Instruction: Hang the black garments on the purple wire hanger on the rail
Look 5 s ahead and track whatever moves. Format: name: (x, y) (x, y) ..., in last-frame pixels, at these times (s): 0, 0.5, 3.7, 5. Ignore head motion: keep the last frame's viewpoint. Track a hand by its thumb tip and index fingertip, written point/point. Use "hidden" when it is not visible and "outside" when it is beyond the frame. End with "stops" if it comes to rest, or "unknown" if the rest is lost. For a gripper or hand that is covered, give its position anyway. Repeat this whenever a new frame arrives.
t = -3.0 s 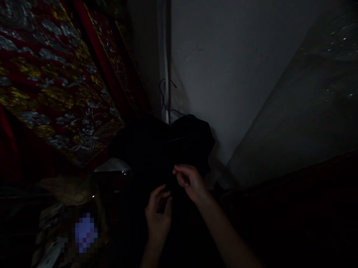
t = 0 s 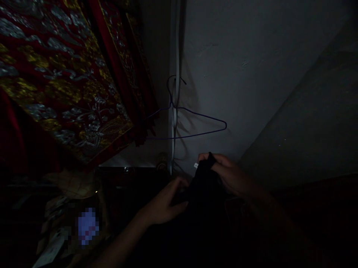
black short-sleeved garment: (199, 216) (179, 204) (171, 170) (162, 178)
purple wire hanger: (179, 118) (179, 118) (178, 101) (182, 110)
left hand: (189, 207)/(192, 192) (143, 181)/(140, 178) (141, 174)/(144, 168) (134, 201)/(117, 193)
right hand: (201, 163)/(201, 165) (204, 143)/(198, 142) (211, 138)/(218, 107) (180, 192)/(182, 204)

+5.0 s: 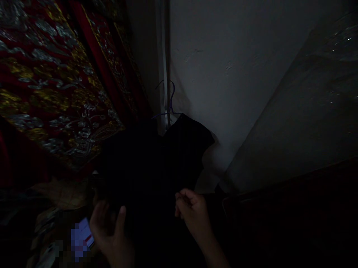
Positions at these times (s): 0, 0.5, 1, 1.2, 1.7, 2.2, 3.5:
black short-sleeved garment: (156, 182) (163, 177) (168, 180) (168, 183) (168, 183) (152, 182) (185, 220)
left hand: (128, 208)/(110, 200) (172, 197)/(175, 200) (164, 173)/(166, 163) (165, 148)/(171, 146) (165, 149)/(168, 151) (94, 140)/(99, 142) (174, 203)/(175, 209)
right hand: (174, 195)/(177, 207) (177, 175)/(175, 183) (174, 144)/(172, 152) (174, 149)/(175, 157) (175, 148)/(175, 157) (174, 186)/(174, 193) (192, 192)/(185, 195)

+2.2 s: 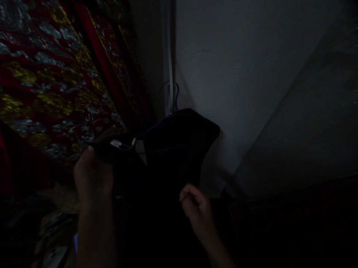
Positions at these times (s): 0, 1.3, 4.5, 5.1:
black short-sleeved garment: (157, 190) (193, 232) (155, 221) (174, 217)
purple wire hanger: (171, 115) (171, 115) (138, 161) (139, 192)
left hand: (96, 145)/(102, 146) (180, 212)/(181, 218) (141, 161)/(151, 155) (126, 200)/(130, 196)
right hand: (180, 194)/(181, 202) (200, 201)/(192, 205) outside (198, 175)/(197, 165)

